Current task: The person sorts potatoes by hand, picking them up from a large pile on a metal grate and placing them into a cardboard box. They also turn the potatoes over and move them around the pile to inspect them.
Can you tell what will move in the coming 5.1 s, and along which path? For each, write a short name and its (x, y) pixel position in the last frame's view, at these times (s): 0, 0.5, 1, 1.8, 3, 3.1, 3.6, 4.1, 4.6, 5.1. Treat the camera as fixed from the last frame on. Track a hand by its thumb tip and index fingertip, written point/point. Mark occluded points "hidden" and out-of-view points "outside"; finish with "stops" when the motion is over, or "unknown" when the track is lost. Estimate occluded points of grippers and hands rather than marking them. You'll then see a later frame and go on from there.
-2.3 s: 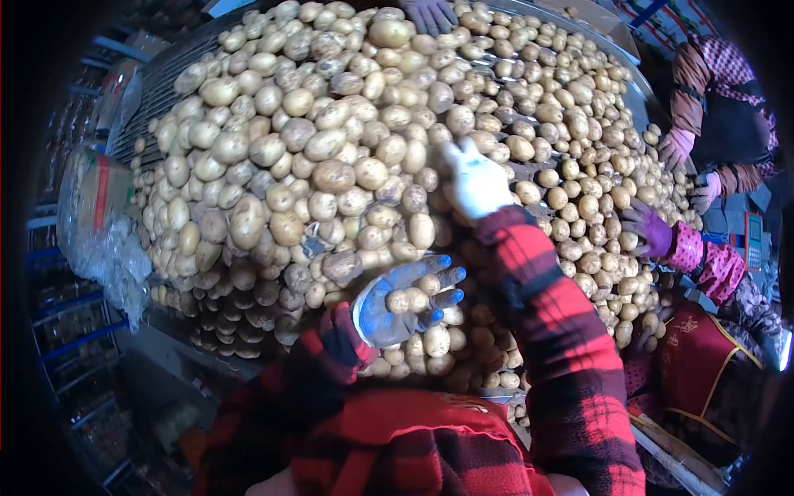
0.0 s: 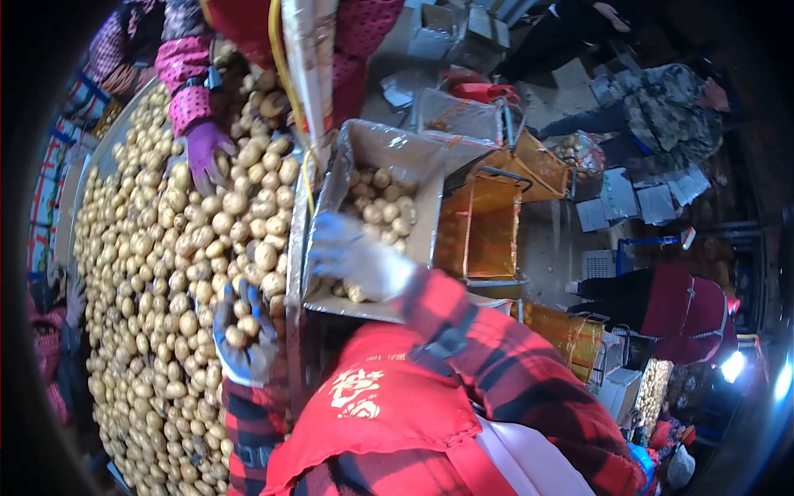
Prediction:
handful of small potatoes: (242, 326) (236, 308) (435, 130) hidden hidden hidden hidden hidden hidden hidden
left hand: (239, 320)/(235, 290) (190, 313)/(212, 285) (204, 341)/(214, 320) (199, 389)/(180, 382) (208, 383)/(179, 376) (205, 388)/(178, 381) (194, 367)/(168, 362) (163, 372)/(150, 364) (199, 396)/(178, 387) (183, 417)/(171, 403)
right hand: (344, 223)/(324, 220) (241, 275)/(228, 287) (455, 123)/(436, 122) (183, 295)/(164, 299) (293, 253)/(271, 219) (262, 320)/(230, 303) (220, 363)/(196, 368) (183, 361)/(171, 363) (127, 254)/(117, 250) (211, 304)/(184, 306)

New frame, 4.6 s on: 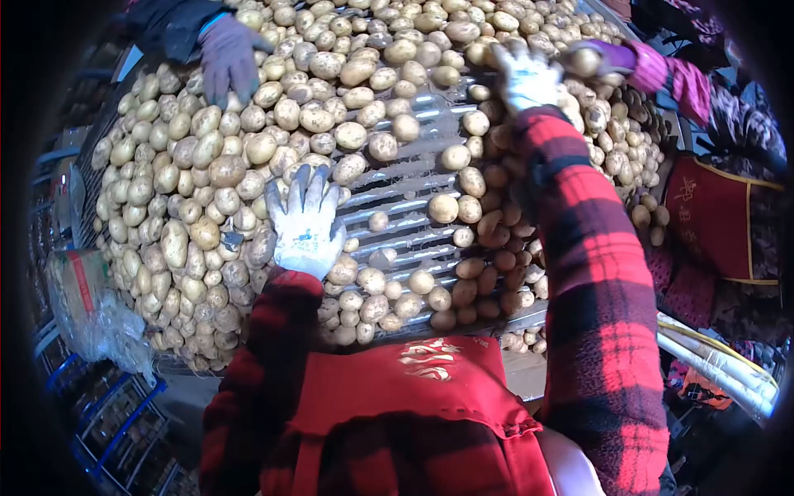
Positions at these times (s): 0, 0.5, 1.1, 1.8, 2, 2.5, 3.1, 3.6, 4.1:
handful of small potatoes: hidden hidden (341, 334) (327, 349) (323, 353) (329, 341) (301, 330) (296, 340) (417, 364)
handful of small potatoes: hidden hidden hidden hidden hidden hidden hidden (405, 336) (519, 443)
left hand: (335, 225)/(332, 188) (306, 230)/(317, 204) (328, 303)/(351, 297) (336, 337)/(348, 321) (330, 353)/(354, 331) (324, 316)/(352, 312) (292, 303)/(311, 295) (291, 329)/(309, 304) (438, 339)/(457, 347)
right hand: (500, 74)/(499, 51) (482, 241)/(478, 210) (362, 283)/(345, 260) (239, 310)/(226, 298) (270, 273)/(252, 267) (285, 213)/(276, 193) (273, 202)/(270, 192) (407, 345)/(389, 297) (525, 443)/(531, 419)

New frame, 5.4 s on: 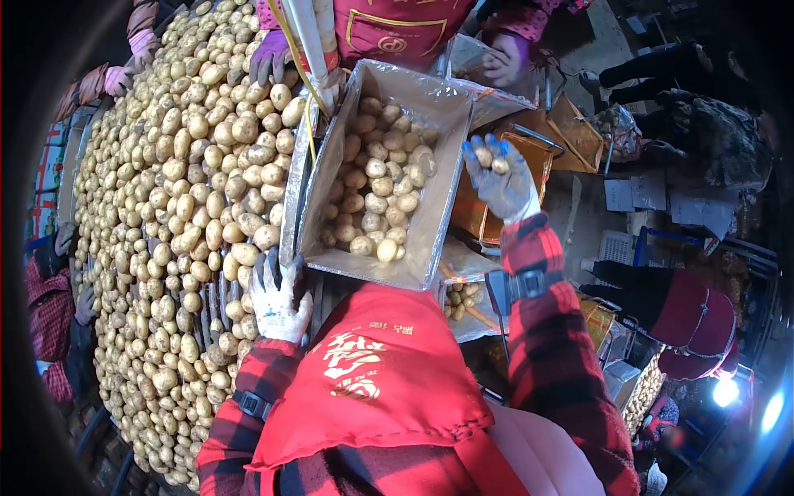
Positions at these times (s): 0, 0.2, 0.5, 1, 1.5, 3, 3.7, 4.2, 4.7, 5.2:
handful of small potatoes: (491, 160) (505, 131) hidden hidden hidden hidden hidden hidden hidden hidden
brownish potato: hidden hidden hidden (375, 149) (508, 178) hidden hidden hidden hidden hidden
left hand: (300, 297)/(297, 257) (301, 297)/(297, 257) (301, 296)/(297, 258) (298, 295)/(296, 259) (299, 291)/(298, 257) (177, 283)/(160, 272) (171, 402)/(159, 394) (167, 462)/(166, 470) (154, 411)/(152, 421) (151, 293)/(128, 291)
right hand: (504, 145)/(496, 145) (513, 111)/(508, 110) (456, 107)/(462, 94) (385, 150)/(372, 129) (529, 166)/(513, 155) (179, 265)/(160, 262) (181, 291)/(160, 300) (141, 424)/(131, 424) (151, 395)/(146, 396) (157, 281)/(130, 281)

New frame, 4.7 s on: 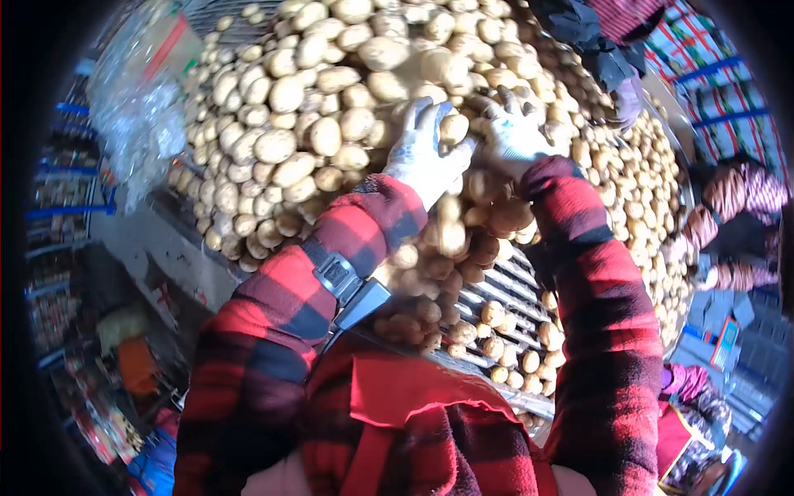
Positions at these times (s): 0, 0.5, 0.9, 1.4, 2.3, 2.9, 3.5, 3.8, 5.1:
large oval potato: hidden hidden hidden (535, 353) (514, 432) (526, 399) outside hidden hidden
oval yellow potato: hidden hidden hidden hidden hidden (543, 379) (479, 486) (473, 484) hidden
round speckled potato: hidden hidden hidden hidden hidden (521, 358) (508, 429) (505, 439) hidden
left hand: (469, 147)/(448, 110) (572, 272)/(594, 240) (480, 340)/(503, 334) (533, 229)/(540, 195) (540, 339)/(557, 347) (537, 367)/(545, 356) (538, 419)/(523, 427) (536, 428)/(520, 435) (432, 360)/(432, 353)
right hand: (475, 135)/(471, 110) (568, 261)/(591, 231) (531, 342)/(558, 326) (513, 372)/(536, 357) (538, 435)/(535, 421) (543, 401)/(550, 378) outside/(490, 491) (481, 491)/(479, 488) (587, 333)/(605, 325)

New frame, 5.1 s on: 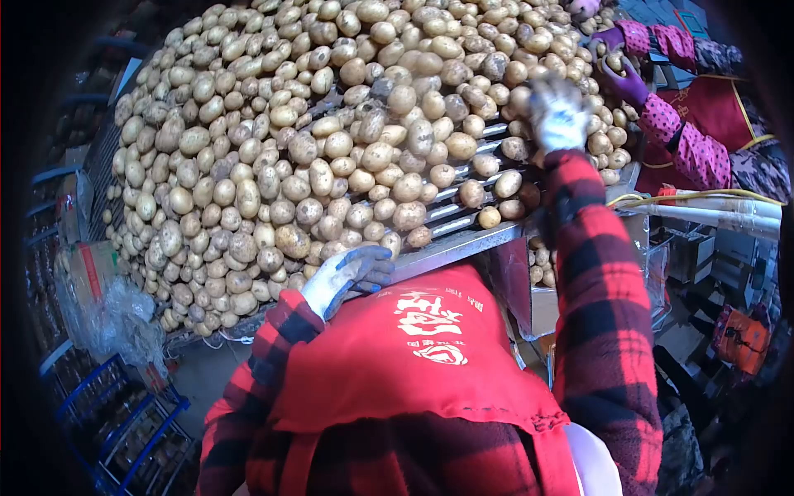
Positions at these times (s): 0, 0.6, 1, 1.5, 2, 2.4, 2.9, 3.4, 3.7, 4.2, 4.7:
left hand: (370, 259)/(385, 255) (378, 257)/(397, 250) (390, 261)/(402, 250) (379, 130)/(372, 99) (388, 139)/(380, 104) (387, 136)/(383, 104) (408, 166)/(413, 137) (432, 209)/(448, 190) (438, 218)/(453, 202) (415, 205)/(427, 185) (379, 230)/(393, 208)
right hand: (529, 106)/(536, 82) (416, 233)/(396, 210) (578, 254)/(599, 226) (422, 143)/(409, 102) (407, 65)/(391, 41) (483, 12)/outside (384, 85)/(377, 61) (496, 85)/(498, 58) (415, 56)/(413, 40) (395, 79)/(380, 70) (417, 125)/(402, 121)

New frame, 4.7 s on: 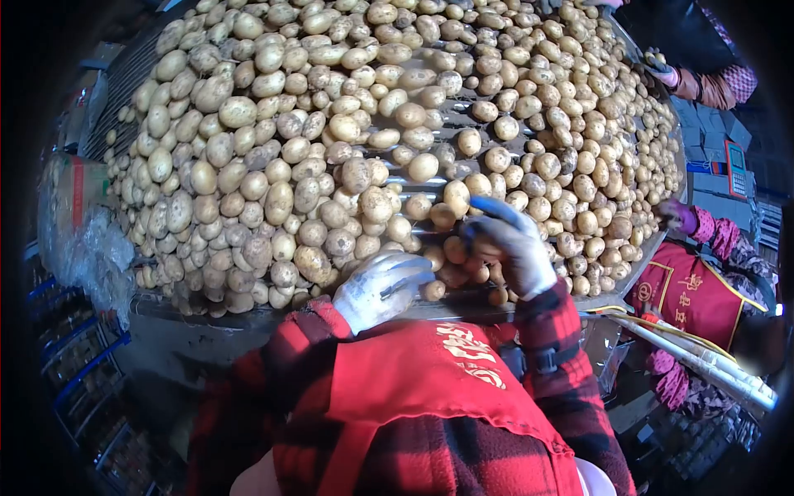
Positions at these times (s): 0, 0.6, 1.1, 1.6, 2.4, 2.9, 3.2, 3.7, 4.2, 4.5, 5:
pair of round potatoes: (484, 252) (476, 223) (566, 351) hidden hidden hidden hidden hidden hidden hidden hidden
handful of small potatoes: hidden hidden hidden hidden hidden hidden hidden hidden (403, 292) (397, 291) (380, 291)
left hand: (411, 294)/(429, 277) (400, 293)/(415, 281) (433, 289)/(447, 278) (416, 228)/(428, 201) (358, 237)/(370, 217) (436, 206)/(455, 193) (442, 184)/(453, 168) (437, 256)/(444, 246) (420, 274)/(433, 266) (403, 264)/(425, 274) (368, 257)/(386, 266)
right hand: (489, 221)/(474, 204) (498, 206)/(465, 179) (597, 358)/(584, 332) (520, 287)/(544, 264) (489, 245)/(485, 210) (556, 234)/(562, 216) (512, 245)/(528, 221) (480, 200)/(473, 188) (454, 226)/(451, 218) (435, 247)/(435, 224) (399, 221)/(390, 207)

